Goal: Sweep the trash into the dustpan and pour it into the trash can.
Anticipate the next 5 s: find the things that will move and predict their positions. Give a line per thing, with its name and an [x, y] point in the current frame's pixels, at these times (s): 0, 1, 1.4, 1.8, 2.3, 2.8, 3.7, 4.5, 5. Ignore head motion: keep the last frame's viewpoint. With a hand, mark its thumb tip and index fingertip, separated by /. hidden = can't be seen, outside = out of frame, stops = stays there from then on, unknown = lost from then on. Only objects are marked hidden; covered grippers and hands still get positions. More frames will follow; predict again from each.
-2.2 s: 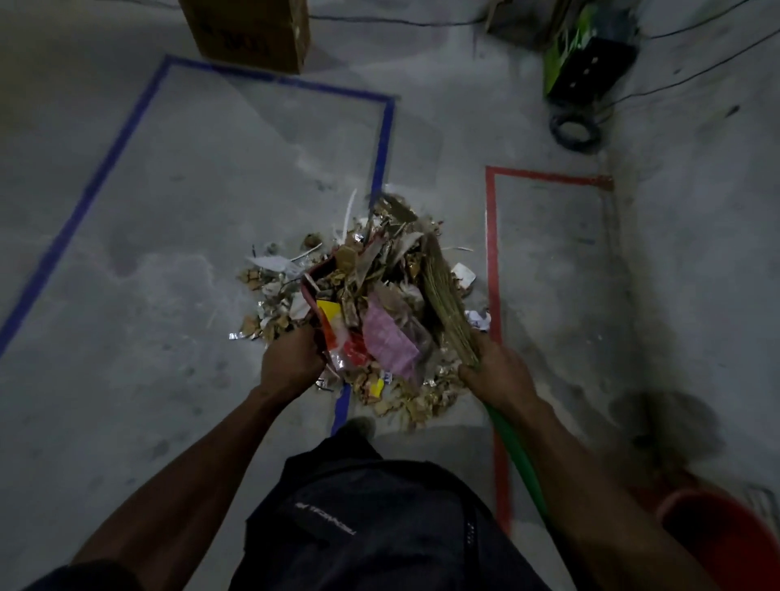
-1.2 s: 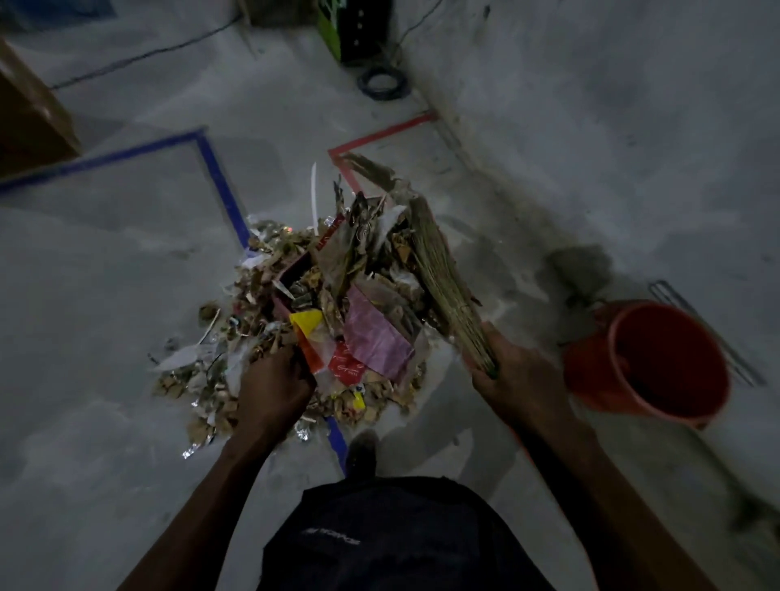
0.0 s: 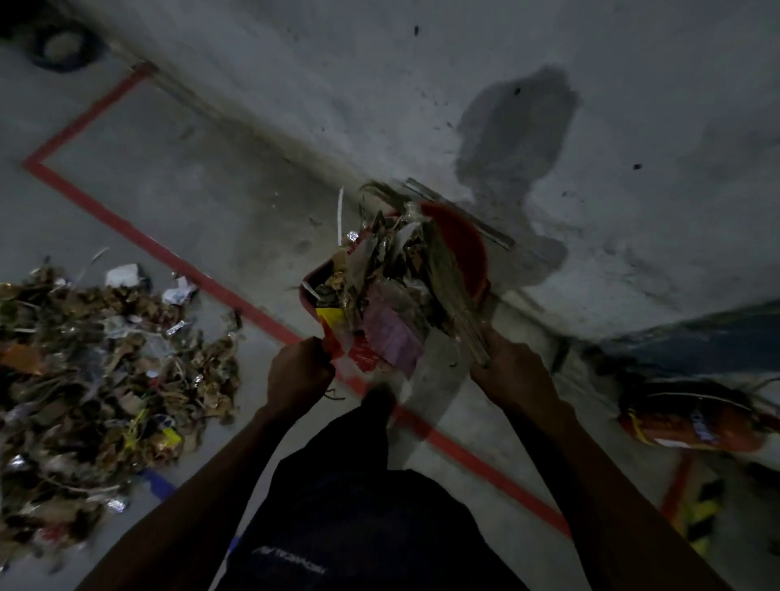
red plastic dustpan: [353, 311] [419, 264] [428, 275] [440, 290] [460, 314] [436, 414] [444, 326] [229, 406] outside
straw broom with green handle: [473, 344] [484, 273] [487, 267] [511, 275] [555, 290] [564, 342] [543, 290] [367, 298] [148, 408]
left hand: [323, 367]/[319, 365] [431, 284]/[423, 281] unknown
right hand: [471, 362]/[482, 318] [478, 280]/[475, 273] [490, 271]/[485, 267] unknown

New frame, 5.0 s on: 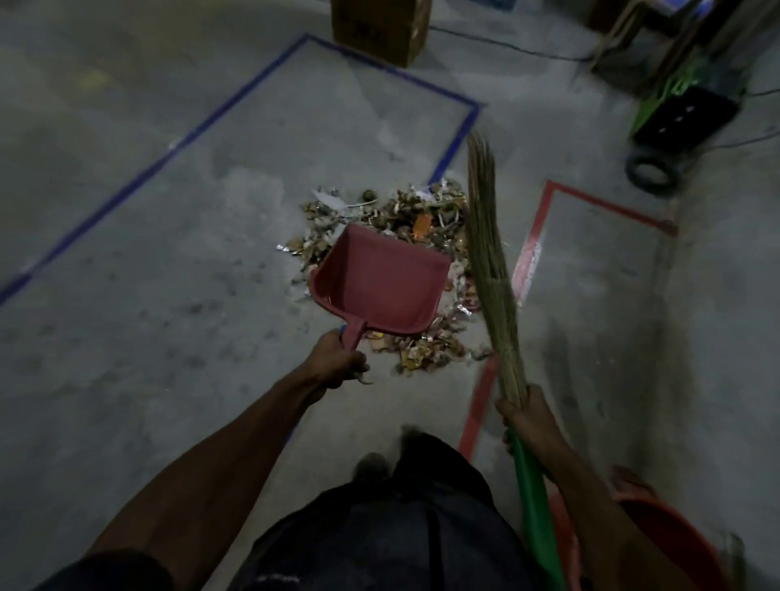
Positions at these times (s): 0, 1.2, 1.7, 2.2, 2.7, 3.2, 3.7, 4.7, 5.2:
red plastic dustpan: [380, 280] [268, 180] [268, 237] [268, 294] [267, 305] [285, 294] [296, 289] [317, 281] [320, 280]
straw broom with green handle: [512, 378] [360, 233] [343, 267] [339, 296] [345, 307] [361, 281] [384, 275] [386, 277] [366, 288]
left hand: [359, 362]/[353, 350] [246, 200]/[238, 211] [240, 261]/[234, 262] [241, 311]/[237, 312] [240, 320]/[236, 321] [262, 308]/[251, 304] [278, 296]/[272, 292] [304, 286]/[295, 286] [311, 283]/[304, 282]
right hand: [498, 401]/[510, 397] [348, 243]/[359, 242] [333, 272]/[341, 275] [329, 300]/[338, 303] [337, 308]/[347, 311] [356, 290]/[370, 285] [383, 289]/[394, 286] [384, 291]/[393, 290] [363, 299]/[373, 293]

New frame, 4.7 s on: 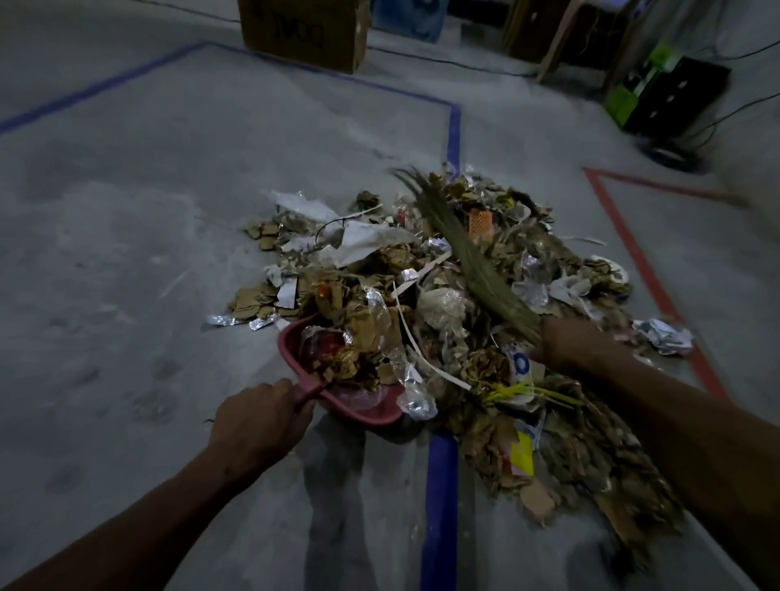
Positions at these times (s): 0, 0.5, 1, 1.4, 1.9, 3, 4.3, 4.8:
red plastic dustpan: [346, 369] [356, 363] [356, 365] [366, 359] [371, 347] hidden hidden hidden
straw broom with green handle: [518, 317] [482, 354] [478, 341] [465, 372] [488, 389] hidden hidden hidden
left hand: [314, 393]/[285, 398] [336, 377]/[309, 380] [333, 382]/[303, 392] [351, 371]/[327, 382] [342, 373]/[310, 387] unknown
right hand: [527, 351]/[549, 344] [487, 385]/[502, 364] [488, 369]/[499, 359] [472, 399]/[484, 385] [494, 419]/[506, 402] unknown

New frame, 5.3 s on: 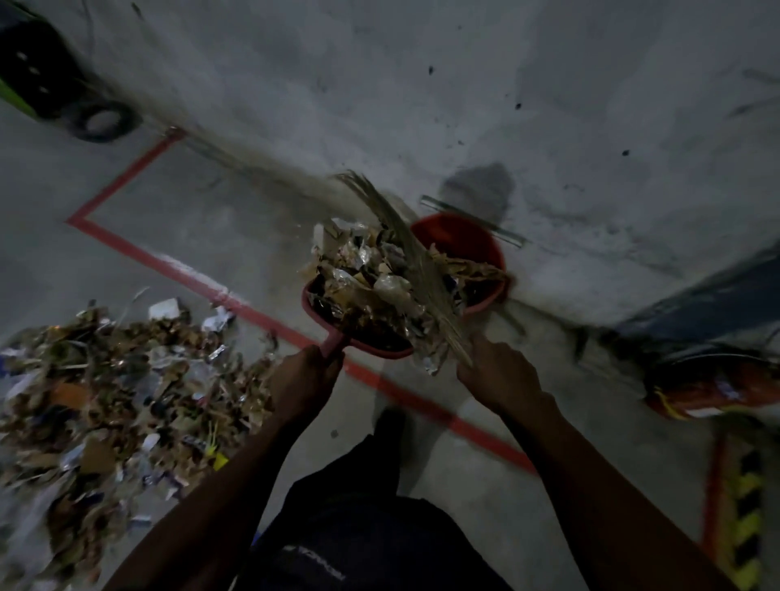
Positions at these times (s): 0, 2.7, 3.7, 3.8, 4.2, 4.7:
red plastic dustpan: [362, 311] [457, 269] [413, 335] [386, 371] [228, 546] outside
straw broom with green handle: [456, 335] [508, 267] [540, 301] [519, 317] [394, 388] [169, 465]
left hand: [340, 354]/[317, 369] [454, 272]/[447, 271] [437, 406]/[433, 424] [417, 446]/[415, 465] outside outside
right hand: [462, 363]/[469, 344] [513, 273]/[515, 273] [540, 316]/[535, 316] [519, 332]/[515, 332] [397, 403]/[398, 398] [183, 479]/[190, 474]

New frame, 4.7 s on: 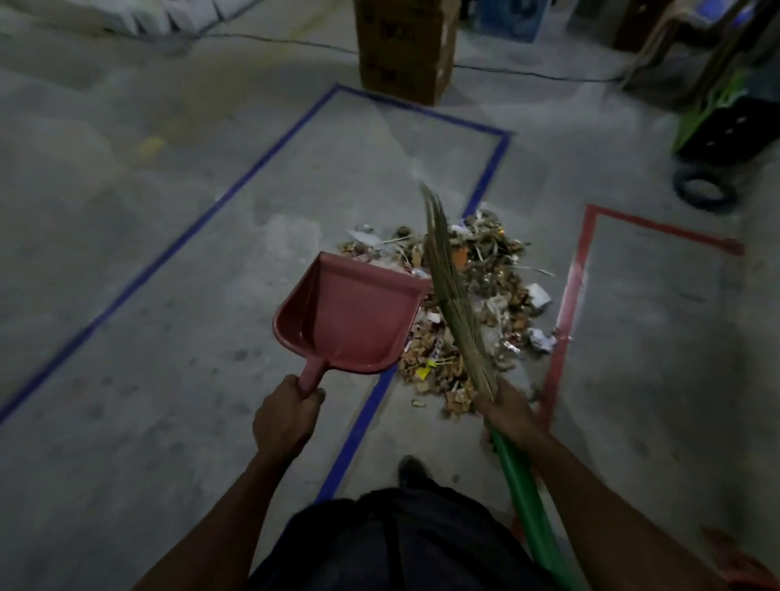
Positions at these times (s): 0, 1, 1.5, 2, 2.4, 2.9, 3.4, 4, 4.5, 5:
red plastic dustpan: [351, 314] [228, 179] [234, 165] [258, 230] [270, 263] [284, 257] [293, 249] [307, 261] [335, 265] [352, 265]
straw broom with green handle: [483, 380] [319, 237] [320, 209] [299, 261] [325, 298] [344, 290] [327, 276] [357, 284] [391, 283] [428, 278]
left hand: [319, 389]/[307, 400] [193, 224]/[187, 224] [199, 191]/[193, 193] [231, 237]/[228, 235] [245, 268]/[242, 266] [258, 263]/[255, 261] [266, 253]/[263, 252] [283, 262]/[278, 260] [316, 270]/[309, 269] [337, 265]/[330, 263]
right hand: [474, 393]/[476, 396] [309, 244]/[312, 249] [308, 207]/[327, 217] [295, 261]/[298, 268] [320, 301]/[326, 309] [341, 290]/[341, 300] [322, 276]/[323, 283] [347, 286]/[364, 281] [382, 278]/[401, 277] [421, 283]/[434, 277]

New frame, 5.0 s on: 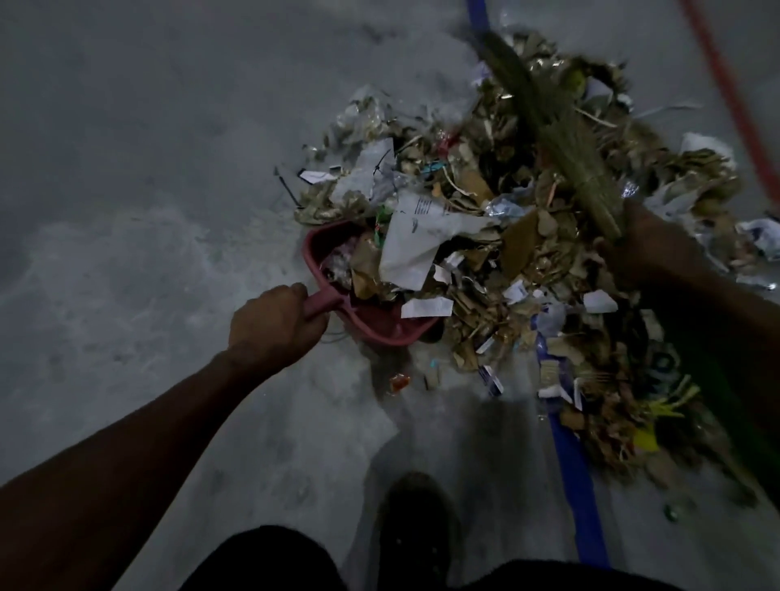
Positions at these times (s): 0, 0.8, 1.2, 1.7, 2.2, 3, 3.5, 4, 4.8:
red plastic dustpan: [369, 283] [378, 291] [380, 281] [401, 265] [384, 268] [393, 257] [390, 258] [392, 256] hidden
straw broom with green handle: [607, 219] [603, 268] [545, 239] [520, 278] [564, 234] [504, 266] [494, 289] [510, 308] hidden
left hand: [325, 306]/[300, 311] [342, 308]/[311, 317] [342, 301]/[313, 292] [378, 282]/[353, 273] [357, 286]/[333, 311] [376, 275]/[350, 284] [372, 281]/[349, 274] [360, 288]/[330, 291] unknown
right hand: [596, 244]/[620, 209] [594, 302]/[613, 254] [557, 276]/[565, 257] [528, 309]/[535, 278] [556, 254]/[564, 217] [509, 292]/[509, 252] [497, 314]/[498, 263] [512, 337]/[522, 274] unknown

